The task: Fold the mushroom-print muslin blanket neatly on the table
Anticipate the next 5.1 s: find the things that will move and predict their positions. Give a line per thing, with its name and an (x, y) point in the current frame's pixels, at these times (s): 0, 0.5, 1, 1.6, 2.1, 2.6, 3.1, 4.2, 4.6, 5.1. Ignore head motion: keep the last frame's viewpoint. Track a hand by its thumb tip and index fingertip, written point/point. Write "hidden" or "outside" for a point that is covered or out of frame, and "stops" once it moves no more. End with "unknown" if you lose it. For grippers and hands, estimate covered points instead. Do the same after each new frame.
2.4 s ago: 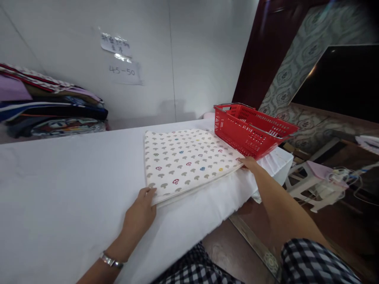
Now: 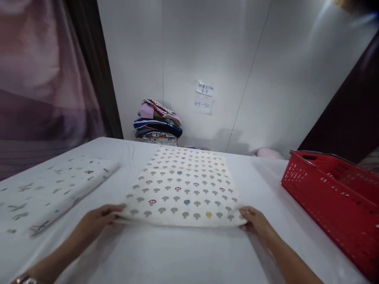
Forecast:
mushroom-print muslin blanket: (184, 178) (181, 196) stops
right hand: (242, 207)/(242, 208) (253, 255)/(255, 261) (250, 233)/(246, 228) (224, 175)/(225, 177) (215, 178)/(214, 178) (217, 171)/(217, 164) (229, 169)/(231, 165) (228, 171)/(230, 171) (229, 170)/(229, 171) (218, 166)/(216, 166)

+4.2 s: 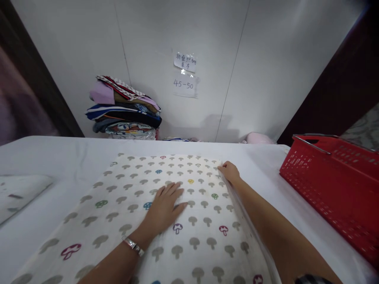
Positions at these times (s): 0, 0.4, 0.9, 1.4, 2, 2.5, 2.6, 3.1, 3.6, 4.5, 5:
left hand: (185, 204)/(184, 191) (184, 203)/(185, 191) (180, 186)/(180, 186) (168, 160)/(170, 161) (168, 157)/(169, 153) (165, 165)/(161, 159) (153, 164)/(149, 159) (128, 160)/(120, 161) (127, 157)/(117, 154) (140, 167)/(137, 158) (134, 198)/(134, 184)
right hand: (220, 166)/(222, 167) (222, 165)/(222, 166) (208, 162)/(206, 162) (207, 160)/(207, 162) (208, 158)/(208, 156) (201, 165)/(203, 160) (203, 166)/(205, 160) (203, 166)/(206, 160) (203, 166)/(206, 160) (204, 166)/(209, 159) (217, 184)/(220, 175)

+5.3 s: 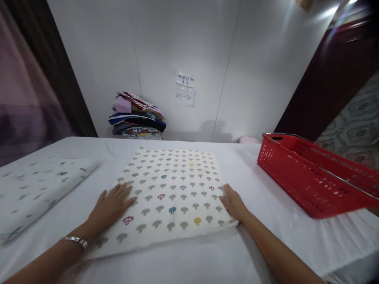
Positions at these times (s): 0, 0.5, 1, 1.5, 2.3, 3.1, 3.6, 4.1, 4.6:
left hand: (131, 200)/(132, 189) (138, 249)/(143, 226) (178, 241)/(182, 232) (185, 235)/(187, 230) (185, 223)/(185, 221) (180, 233)/(188, 228) (176, 228)/(187, 216) (175, 228)/(187, 211) (186, 231)/(189, 225)
right hand: (221, 197)/(223, 186) (244, 219)/(239, 210) (238, 225)/(230, 220) (238, 224)/(231, 221) (237, 218)/(229, 215) (237, 228)/(229, 223) (236, 228)/(225, 220) (218, 229)/(211, 224) (207, 228)/(204, 229)

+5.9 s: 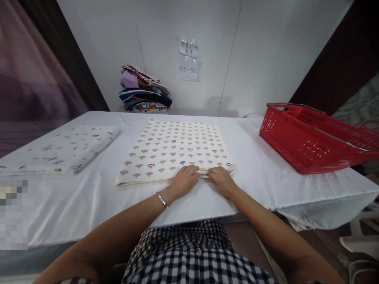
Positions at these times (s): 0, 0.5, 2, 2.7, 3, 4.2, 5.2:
left hand: (197, 178)/(198, 177) (196, 176)/(197, 179) (196, 176)/(197, 179) (196, 178)/(198, 179) (215, 174)/(214, 173) (229, 172)/(231, 170) (157, 178)/(165, 172)
right hand: (209, 177)/(207, 178) (210, 177)/(207, 177) (230, 167)/(227, 163) (233, 159)/(230, 167) (234, 166)/(230, 169) (232, 166)/(232, 169) (233, 172)/(236, 172)

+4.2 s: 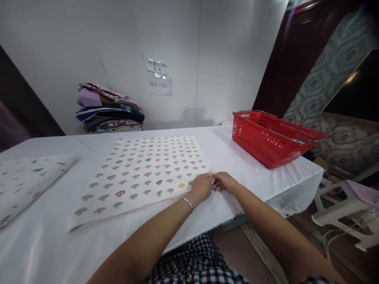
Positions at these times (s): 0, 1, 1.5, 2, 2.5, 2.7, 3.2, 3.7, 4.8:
mushroom-print muslin blanket: (150, 167) (159, 168) (156, 167) (153, 167) (146, 167) (147, 165) (146, 160) (145, 162) (154, 164)
left hand: (209, 183)/(211, 180) (129, 208)/(140, 199) (81, 223)/(101, 213) (80, 232)/(103, 211) (199, 181)/(197, 165) (193, 177)/(198, 166) (188, 168)/(194, 154) (169, 159)/(178, 143) (86, 98)/(90, 102)
right hand: (212, 176)/(212, 178) (214, 181)/(216, 181) (213, 177)/(214, 174) (214, 176)/(211, 178) (198, 165)/(196, 167) (197, 165)/(194, 165) (202, 159)/(200, 149) (191, 145)/(189, 144) (210, 114)/(212, 116)

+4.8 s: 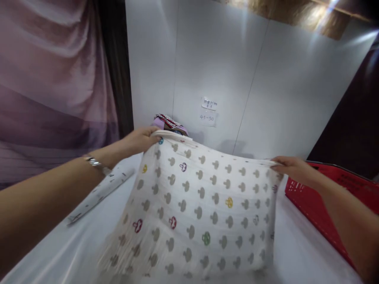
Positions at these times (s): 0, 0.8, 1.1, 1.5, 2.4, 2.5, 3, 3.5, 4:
mushroom-print muslin blanket: (195, 213) (204, 175) (203, 184) (203, 196) stops
left hand: (163, 136)/(164, 138) (161, 184)/(164, 183) (155, 204)/(160, 204) (146, 217)/(152, 217) (181, 234)/(185, 234) (182, 234)/(186, 233) (186, 243)/(187, 236) (189, 236)/(190, 238) (187, 238)/(192, 242)
right hand: (270, 165)/(270, 166) (259, 205)/(253, 202) (257, 232)/(251, 226) (258, 254)/(251, 246) (219, 238)/(212, 233) (215, 238)/(208, 233) (211, 245)/(205, 239) (209, 242)/(204, 241) (209, 240)/(203, 241)

